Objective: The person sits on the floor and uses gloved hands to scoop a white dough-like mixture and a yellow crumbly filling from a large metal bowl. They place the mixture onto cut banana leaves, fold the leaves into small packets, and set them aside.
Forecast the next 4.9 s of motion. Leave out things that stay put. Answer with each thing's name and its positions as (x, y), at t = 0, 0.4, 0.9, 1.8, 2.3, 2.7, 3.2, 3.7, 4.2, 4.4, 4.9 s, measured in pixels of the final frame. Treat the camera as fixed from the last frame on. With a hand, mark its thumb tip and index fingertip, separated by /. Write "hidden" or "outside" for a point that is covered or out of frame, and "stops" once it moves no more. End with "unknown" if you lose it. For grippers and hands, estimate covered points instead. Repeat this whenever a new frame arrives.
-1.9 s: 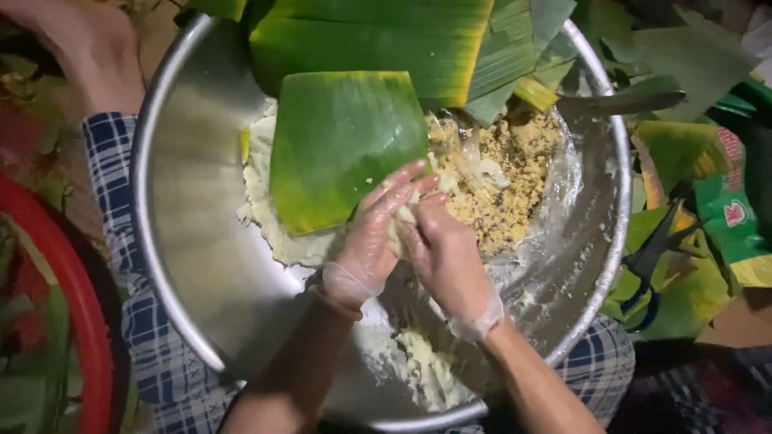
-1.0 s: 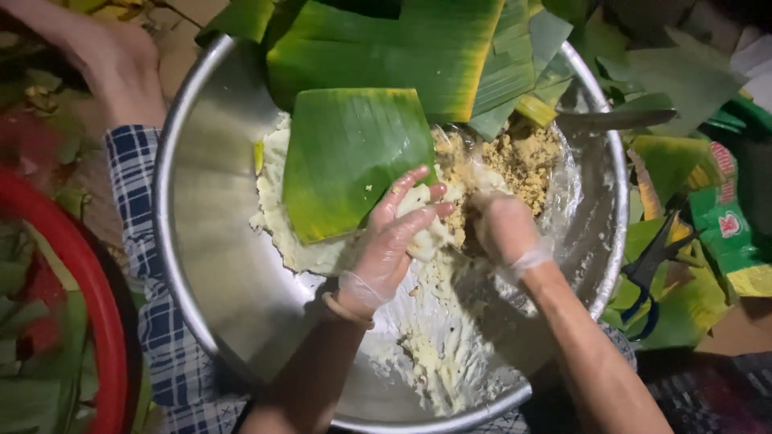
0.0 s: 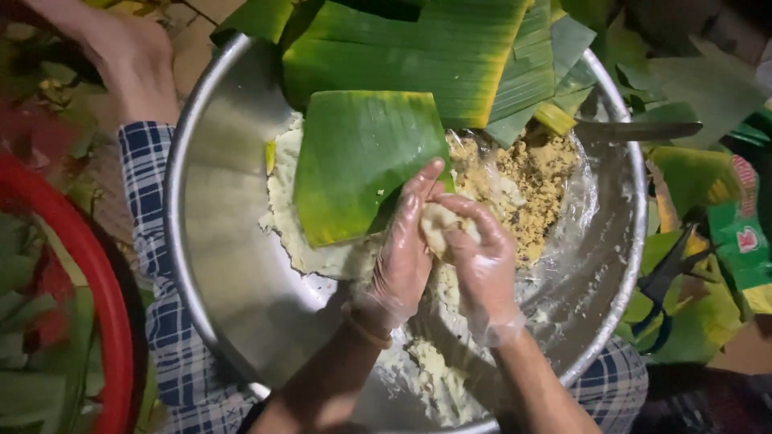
white dough ball: (442, 225) (437, 235) (430, 241) (449, 250) (445, 230) (382, 194) (344, 177) (334, 186) (351, 215) (353, 212) (366, 225)
small square banana leaf: (368, 163) (368, 163) (368, 163) (368, 163) (372, 164) (373, 153) (395, 154) (371, 153) (383, 169) (378, 189) (407, 212)
left hand: (400, 199)/(424, 167) (435, 218)/(442, 171) (439, 215)/(444, 197) (422, 209)/(445, 173) (298, 157)/(287, 147) (342, 167)/(311, 140) (311, 170)/(328, 123) (299, 160)/(314, 158) (349, 146)/(361, 162) (340, 156)/(358, 158) (358, 181)/(353, 177)
right hand: (442, 217)/(442, 196) (440, 237)/(450, 173) (443, 246)/(439, 239) (449, 248)/(434, 234) (406, 236)/(423, 200) (362, 186)/(362, 177) (346, 175)/(344, 131) (371, 261)/(329, 199) (345, 204)/(352, 180) (367, 197)/(367, 188) (400, 233)/(446, 217)

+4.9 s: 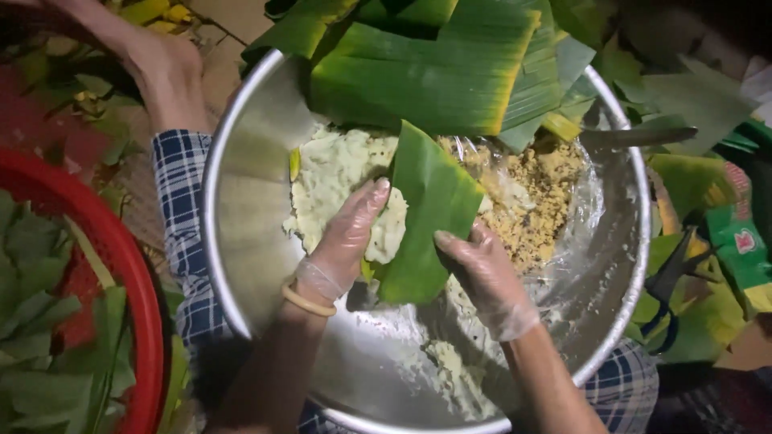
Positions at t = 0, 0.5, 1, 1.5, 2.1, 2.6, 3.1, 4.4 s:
white dough ball: (387, 225) (394, 224) (427, 264) hidden hidden hidden hidden hidden
small square banana leaf: (425, 215) (413, 209) (418, 245) (400, 233) (397, 239) hidden hidden hidden
torn banana leaf strip: hidden (484, 315) (531, 328) (531, 328) (531, 328) (473, 295) (647, 180) hidden
large yellow-edged banana leaf: (422, 75) (422, 75) (422, 75) (422, 75) (422, 75) (422, 75) (422, 75) (506, 312)
left hand: (384, 182)/(372, 182) (380, 174)/(389, 168) (431, 220)/(425, 200) (404, 188)/(420, 225) (394, 211)/(409, 246) (72, 311)/(60, 320) (424, 148)/(418, 73) (388, 216)/(448, 217)
right hand: (422, 232)/(461, 220) (494, 287)/(492, 253) (439, 281)/(441, 242) (396, 271)/(408, 234) (398, 271)/(400, 246) (523, 305)/(496, 297) (647, 219)/(647, 204) (528, 317)/(516, 299)

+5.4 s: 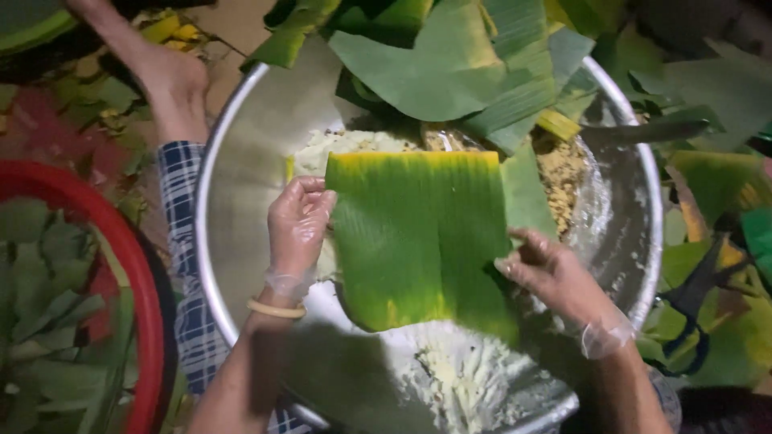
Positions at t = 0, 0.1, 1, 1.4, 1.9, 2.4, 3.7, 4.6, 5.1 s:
large yellow-edged banana leaf: (420, 241) (414, 239) (423, 232) (419, 222) (428, 211) (421, 203) hidden hidden hidden
curved banana leaf piece: (425, 69) (425, 69) (425, 69) (425, 69) (425, 69) (425, 69) (425, 69) (410, 232) (399, 235)
left hand: (333, 195)/(328, 186) (325, 193)/(319, 186) (366, 214)/(365, 202) (337, 198)/(338, 190) (341, 204)/(340, 186) (314, 207)/(327, 203) (290, 203)/(251, 139) (375, 134)/(374, 107) (325, 157)/(316, 148)
right hand: (495, 277)/(506, 245) (498, 277)/(502, 261) (471, 187)/(474, 164) (504, 175)/(511, 167) (510, 203)/(517, 200) (489, 301)/(486, 280) (478, 327)/(476, 296) (496, 251)/(478, 226) (479, 227)/(483, 230)

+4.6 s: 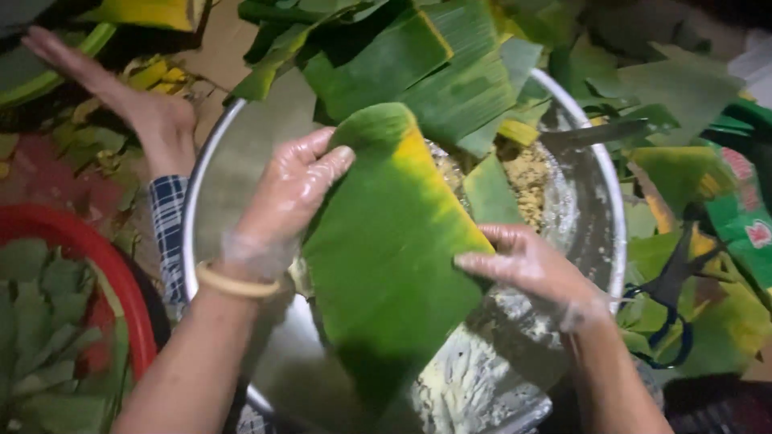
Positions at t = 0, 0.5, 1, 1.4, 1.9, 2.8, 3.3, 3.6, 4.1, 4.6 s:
curved banana leaf piece: (388, 247) (384, 250) (383, 177) (397, 189) (385, 192) (388, 186) (396, 187) (395, 190) (392, 189) (401, 209)
left hand: (341, 158)/(340, 133) (306, 181)/(298, 172) (164, 181)/(174, 182) (282, 227)/(299, 218) (303, 240)/(283, 194) (301, 236)/(300, 228) (300, 240)/(295, 224) (291, 231)/(279, 201) (275, 262)/(289, 207) (269, 178)/(282, 174)
right hand: (463, 259)/(451, 237) (456, 237)/(462, 239) (613, 293)/(581, 231) (487, 264)/(475, 245) (450, 225)/(477, 158) (429, 236)/(386, 203) (470, 203)/(497, 155) (485, 191)/(498, 169) (505, 230)/(475, 193) (510, 175)/(515, 169)

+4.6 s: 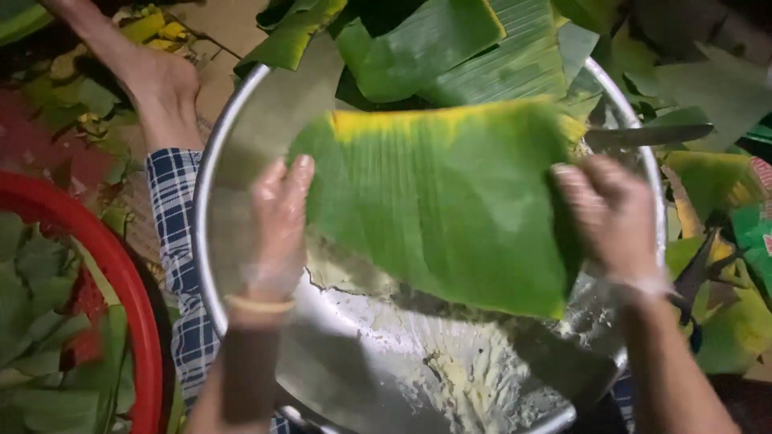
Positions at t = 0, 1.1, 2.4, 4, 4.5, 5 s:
curved banana leaf piece: (434, 205) (476, 216) (437, 216) (379, 174) (467, 278) (429, 347)
black scissors: (690, 283) (690, 283) (690, 283) (731, 328) (532, 391) (484, 425)
left hand: (301, 164)/(308, 160) (404, 285)/(409, 252) (411, 279)/(401, 188) (389, 208)/(381, 164) (455, 320)/(452, 266) (424, 376)/(434, 377)
right hand: (560, 178)/(561, 170) (682, 299)/(682, 281) (635, 340)/(706, 322) (750, 354)/(723, 336) (542, 382)/(526, 392) outside/(484, 406)

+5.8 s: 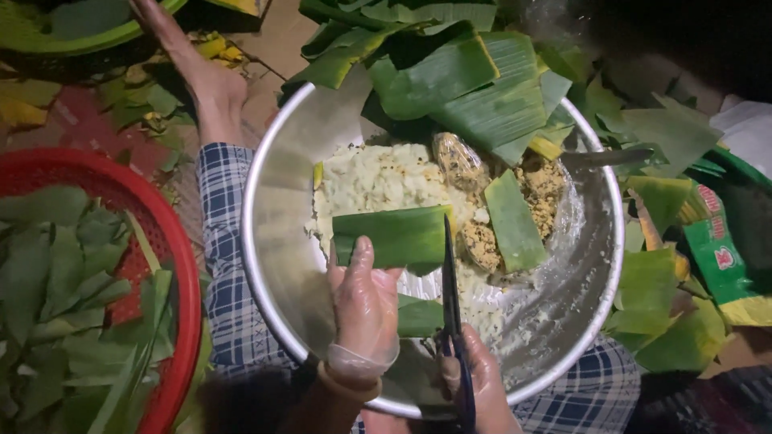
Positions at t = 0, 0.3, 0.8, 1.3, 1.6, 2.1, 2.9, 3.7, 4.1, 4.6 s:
curved banana leaf piece: (391, 237) (403, 247) (313, 246) stops
yellow-tipped banana leaf offcut: (419, 317) (419, 317) (419, 317) (419, 317) (397, 290) (408, 271) (416, 272) (469, 326) (542, 374) (523, 426)
black scissors: (452, 323) (491, 308) (637, 289) (637, 289) (637, 289) (637, 289) (645, 317) (536, 398) (557, 430) outside
left hand: (365, 242)/(331, 247) (380, 239)/(344, 221) (433, 285)/(454, 272) (391, 333)/(408, 323) (366, 420)/(369, 379) (405, 268)/(407, 242) (393, 267)/(394, 253) (449, 320)/(465, 307) (498, 355)/(521, 340) (486, 405)/(490, 411)
right hand: (447, 350)/(435, 341) (498, 332)/(476, 336) (628, 324)/(644, 309) (458, 336)/(455, 301) (426, 314)/(410, 282) (632, 285)/(639, 281) (622, 346)/(638, 341) (537, 424)/(526, 423) outside/(529, 427) outside

